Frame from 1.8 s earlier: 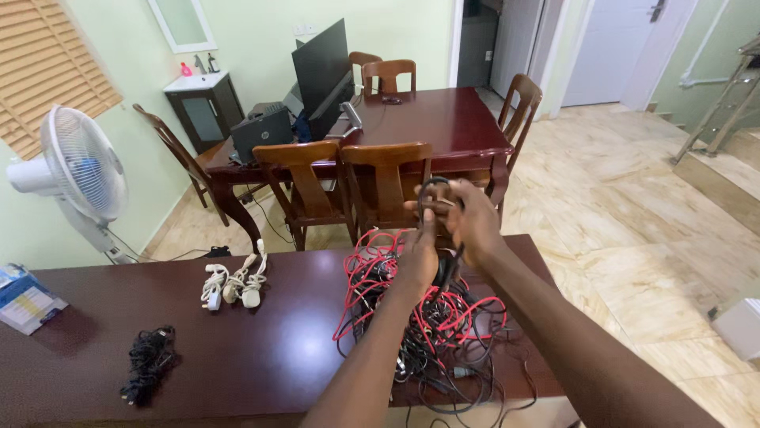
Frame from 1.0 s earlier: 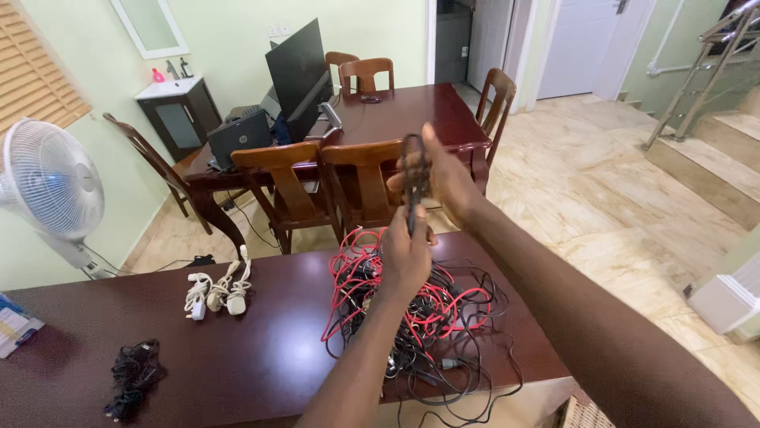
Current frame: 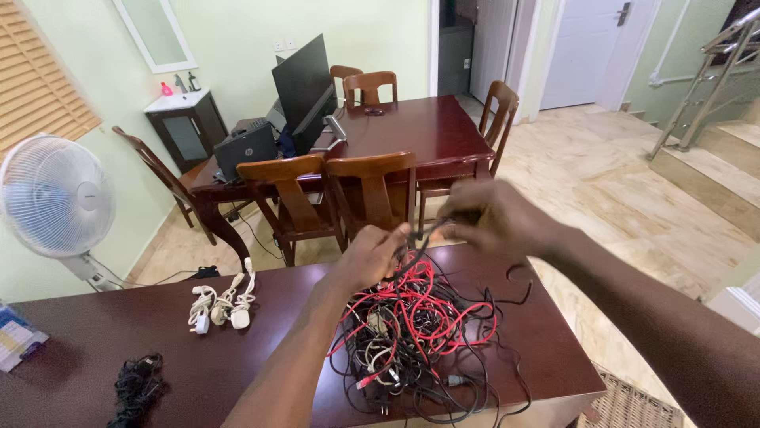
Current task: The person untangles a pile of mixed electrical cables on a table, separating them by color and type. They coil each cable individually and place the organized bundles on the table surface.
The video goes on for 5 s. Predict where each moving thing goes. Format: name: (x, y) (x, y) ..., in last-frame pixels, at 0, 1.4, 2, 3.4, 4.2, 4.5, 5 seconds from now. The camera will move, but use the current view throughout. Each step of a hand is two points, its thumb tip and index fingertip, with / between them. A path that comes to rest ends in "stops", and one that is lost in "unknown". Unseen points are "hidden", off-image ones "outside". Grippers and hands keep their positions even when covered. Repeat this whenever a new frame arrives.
thick black power cable: (404, 247) (382, 225) (414, 239) (405, 233) (411, 223) (400, 226) (365, 221)
left hand: (406, 227)/(398, 266) (389, 220)/(381, 226) (406, 228)/(419, 257) (394, 217)/(390, 223) (410, 227)/(418, 247) (415, 216)/(404, 237) (380, 211)/(362, 235)
right hand: (441, 236)/(446, 226) (427, 266)/(437, 264) (416, 189)/(432, 211) (428, 268)/(412, 259) (424, 239)/(430, 257) (429, 255)/(437, 257) (419, 310)/(437, 325)

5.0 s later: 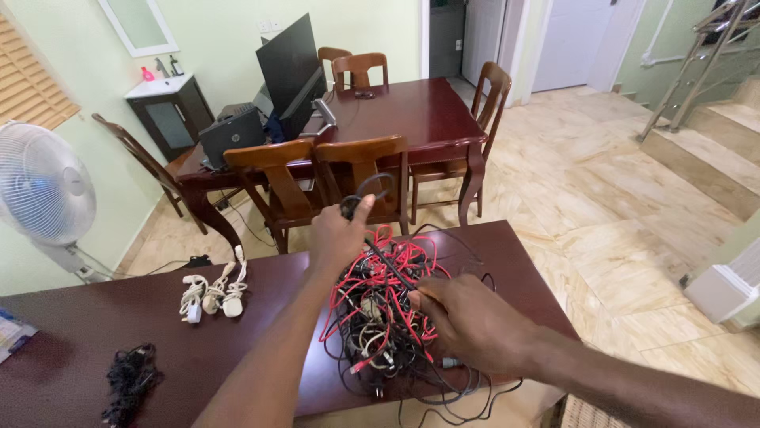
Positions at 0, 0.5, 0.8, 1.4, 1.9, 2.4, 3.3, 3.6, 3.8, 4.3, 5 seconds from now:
thick black power cable: (356, 206) (402, 240) (413, 237) (397, 209) (408, 219) (386, 209) (402, 228) (418, 249) (418, 239) (399, 207) (383, 208)
left hand: (371, 195)/(354, 220) (394, 217)/(389, 248) (400, 214)/(404, 256) (404, 203)/(402, 217) (424, 215)/(412, 218) (397, 193)/(386, 204) (394, 208)/(389, 220) (405, 217)/(421, 248) (447, 251)/(427, 244) (418, 204)/(407, 202) (401, 200)/(378, 207)
right hand: (412, 294)/(430, 309) (427, 175)/(438, 184) (419, 191)/(425, 217) (430, 223)/(423, 256) (423, 239)/(422, 268) (442, 258)/(437, 242) (456, 235)/(451, 225) (432, 167)/(433, 172) (429, 198)/(439, 213) (423, 256)/(426, 293) (428, 287)/(434, 295)

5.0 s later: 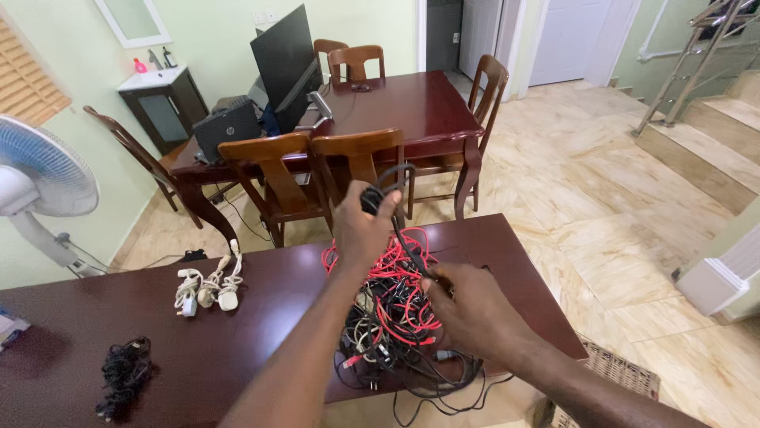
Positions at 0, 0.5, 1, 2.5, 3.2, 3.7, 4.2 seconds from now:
thick black power cable: (378, 200) (395, 222) (400, 215) (406, 206) (406, 186) (394, 176) (343, 153)
left hand: (396, 192)/(373, 199) (386, 189)/(398, 221) (404, 212)/(407, 225) (400, 185)/(394, 212) (430, 196)/(392, 154) (416, 173)/(405, 174) (362, 137)/(346, 157)
right hand: (423, 279)/(429, 287) (424, 212)/(422, 203) (417, 191)/(414, 206) (416, 165)/(415, 173) (417, 201)/(441, 218) (432, 216)/(454, 259) (457, 240)/(451, 218)

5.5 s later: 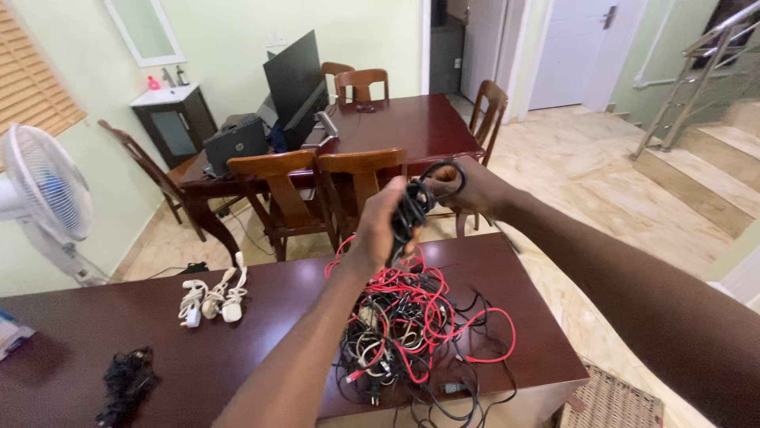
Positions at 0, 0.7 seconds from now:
left hand: (403, 186)/(424, 203) (427, 215)/(390, 218)
right hand: (423, 188)/(432, 201) (427, 255)/(424, 252)

